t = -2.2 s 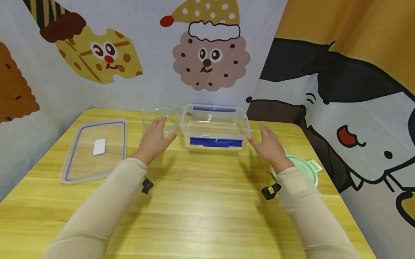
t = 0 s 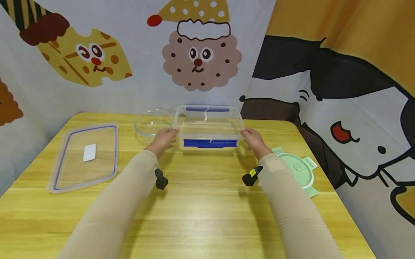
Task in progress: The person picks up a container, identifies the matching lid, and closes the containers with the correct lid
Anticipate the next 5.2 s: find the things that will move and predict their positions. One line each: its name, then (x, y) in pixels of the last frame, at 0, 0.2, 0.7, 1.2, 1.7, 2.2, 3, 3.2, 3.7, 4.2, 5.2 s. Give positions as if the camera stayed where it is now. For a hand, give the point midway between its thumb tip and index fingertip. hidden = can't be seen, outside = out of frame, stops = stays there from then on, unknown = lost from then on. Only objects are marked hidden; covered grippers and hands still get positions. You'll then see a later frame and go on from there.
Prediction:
clear rectangular container with blue latches: (209, 128) (209, 128) (209, 128) (212, 129) (213, 131) (212, 135) (214, 143) (214, 145) (211, 149) (209, 153) (205, 158)
left hand: (176, 130) (177, 130) (177, 130) (179, 131) (178, 135) (176, 138) (175, 147) (174, 149) (172, 153) (169, 158) (164, 166)
right hand: (245, 129) (245, 130) (245, 130) (249, 131) (250, 135) (251, 140) (254, 149) (255, 151) (254, 155) (252, 159) (248, 166)

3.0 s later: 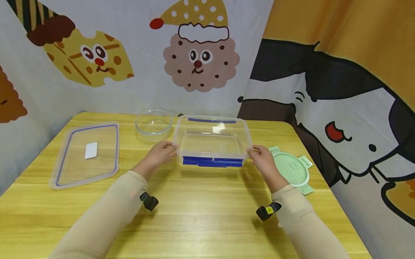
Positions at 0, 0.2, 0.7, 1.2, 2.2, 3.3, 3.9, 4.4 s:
clear rectangular container with blue latches: (213, 142) (213, 143) (210, 147) (208, 150) (204, 155) stops
left hand: (175, 145) (174, 146) (172, 151) (169, 155) (164, 162) stops
right hand: (251, 147) (252, 149) (251, 153) (250, 157) (246, 164) stops

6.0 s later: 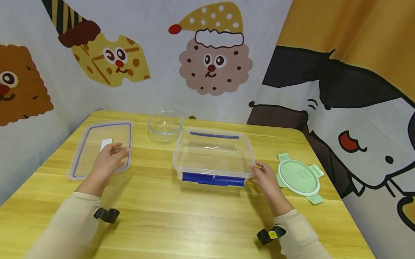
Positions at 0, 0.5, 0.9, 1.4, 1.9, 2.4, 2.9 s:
left hand: (125, 145) (112, 144) (101, 146) (88, 149) (77, 154) (71, 161) (71, 163)

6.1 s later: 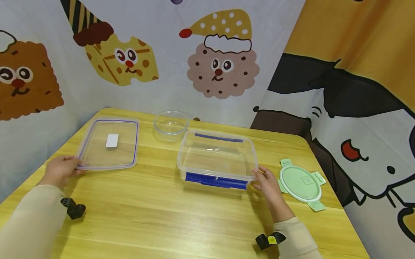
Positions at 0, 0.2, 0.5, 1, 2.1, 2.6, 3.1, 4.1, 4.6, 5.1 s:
clear rectangular lid with blue seal: (110, 143) (111, 142) (112, 140) (112, 139) (108, 131) (116, 125) (125, 118) (167, 122) (184, 126) (196, 130)
right hand: (258, 168) (258, 167) (259, 167) (259, 167) (259, 168) (259, 168) (259, 168) (271, 162) (278, 149) (275, 135)

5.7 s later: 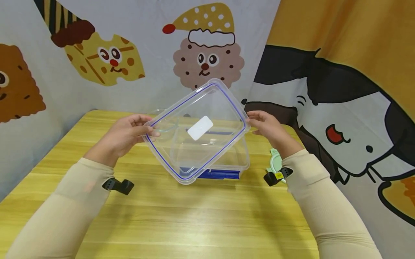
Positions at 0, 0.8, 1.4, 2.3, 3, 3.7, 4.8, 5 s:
clear rectangular lid with blue seal: (198, 131) (204, 129) (204, 124) (208, 121) (208, 120) (206, 133) (208, 145) (208, 143)
left hand: (156, 126) (163, 121) (162, 111) (164, 107) (153, 117) (166, 122) (166, 128) (165, 127)
right hand: (248, 116) (247, 125) (249, 126) (252, 130) (256, 129) (257, 132) (253, 135) (253, 131)

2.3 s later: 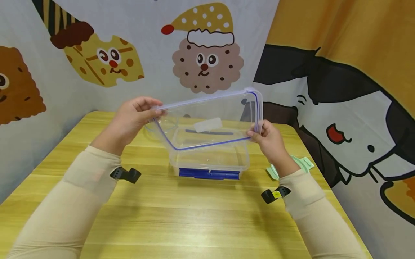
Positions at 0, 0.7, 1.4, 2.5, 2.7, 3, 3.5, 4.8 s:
clear rectangular lid with blue seal: (207, 122) (207, 121) (205, 134) (207, 146) (207, 144) (208, 143) (208, 141) (207, 138)
left hand: (163, 109) (152, 118) (165, 123) stops

